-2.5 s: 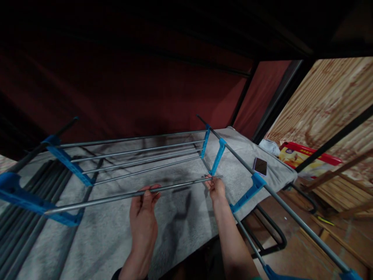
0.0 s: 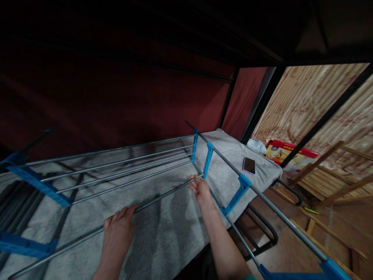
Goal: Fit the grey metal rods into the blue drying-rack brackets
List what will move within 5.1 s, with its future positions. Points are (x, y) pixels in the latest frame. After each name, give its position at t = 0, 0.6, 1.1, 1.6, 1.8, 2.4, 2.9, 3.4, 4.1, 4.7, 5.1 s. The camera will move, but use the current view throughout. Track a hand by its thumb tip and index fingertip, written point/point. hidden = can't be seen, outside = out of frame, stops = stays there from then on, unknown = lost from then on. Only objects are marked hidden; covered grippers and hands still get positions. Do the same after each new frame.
grey metal rod: (135, 211) (133, 210) (146, 204) (154, 199) (157, 197) (143, 194) (137, 191) (124, 191) (92, 191) (106, 168) (139, 193)
left hand: (126, 219)/(137, 208) (122, 221)/(133, 209) (113, 219)/(119, 213) (91, 218)/(54, 214) (84, 215)/(44, 214) (85, 203)/(53, 201) (98, 198)/(90, 191) (101, 195)/(95, 192) (113, 192)/(110, 186) (111, 195)/(110, 185) (131, 204)/(134, 196)
right hand: (194, 176)/(196, 177) (198, 177)/(199, 179) (205, 180)/(205, 180) (210, 182)/(210, 181) (209, 184)/(211, 181) (205, 186)/(210, 181) (199, 186)/(202, 182) (194, 187)/(198, 184) (173, 196)/(175, 194) (169, 197)/(169, 190) (177, 188)/(175, 182)

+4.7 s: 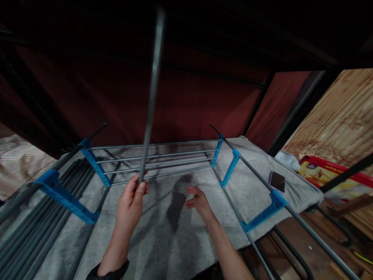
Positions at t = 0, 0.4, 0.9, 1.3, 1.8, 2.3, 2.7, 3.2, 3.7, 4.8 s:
grey metal rod: (144, 159) (165, 187) (161, 197) (157, 200) (157, 201) (164, 199) (162, 200) (168, 199) (185, 195) (180, 192)
left hand: (146, 183)/(145, 175) (158, 195)/(160, 189) (153, 202)/(158, 197) (154, 202)/(158, 198) (155, 203)/(158, 198) (147, 203)/(151, 201) (139, 204)/(142, 202) (131, 205)/(127, 202) (125, 196)/(115, 193) (131, 197)/(128, 193)
right hand: (189, 197)/(189, 190) (197, 190)/(196, 183) (204, 182)/(203, 180) (207, 183)/(208, 186) (208, 184)/(209, 187) (213, 184)/(214, 186) (215, 186)/(218, 187) (221, 187)/(225, 187) (228, 190)/(230, 190) (223, 189)/(225, 188)

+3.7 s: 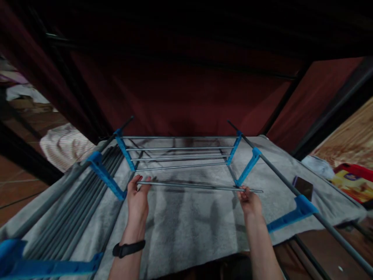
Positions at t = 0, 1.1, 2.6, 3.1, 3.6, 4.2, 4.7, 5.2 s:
grey metal rod: (199, 187) (195, 184) (174, 176) (173, 176) (176, 179) (182, 175) (169, 169) (165, 166)
left hand: (148, 180)/(140, 176) (153, 182)/(150, 178) (150, 181)/(150, 177) (153, 177)/(151, 174) (156, 177)/(154, 176) (169, 173)/(169, 171) (160, 162)/(156, 160) (169, 167)/(168, 154)
right hand: (244, 189)/(246, 188) (238, 187)/(240, 186) (219, 170)/(221, 171) (221, 175)/(224, 177) (225, 181)/(228, 181) (234, 187)/(239, 187) (225, 184)/(231, 183) (201, 187)/(203, 185)

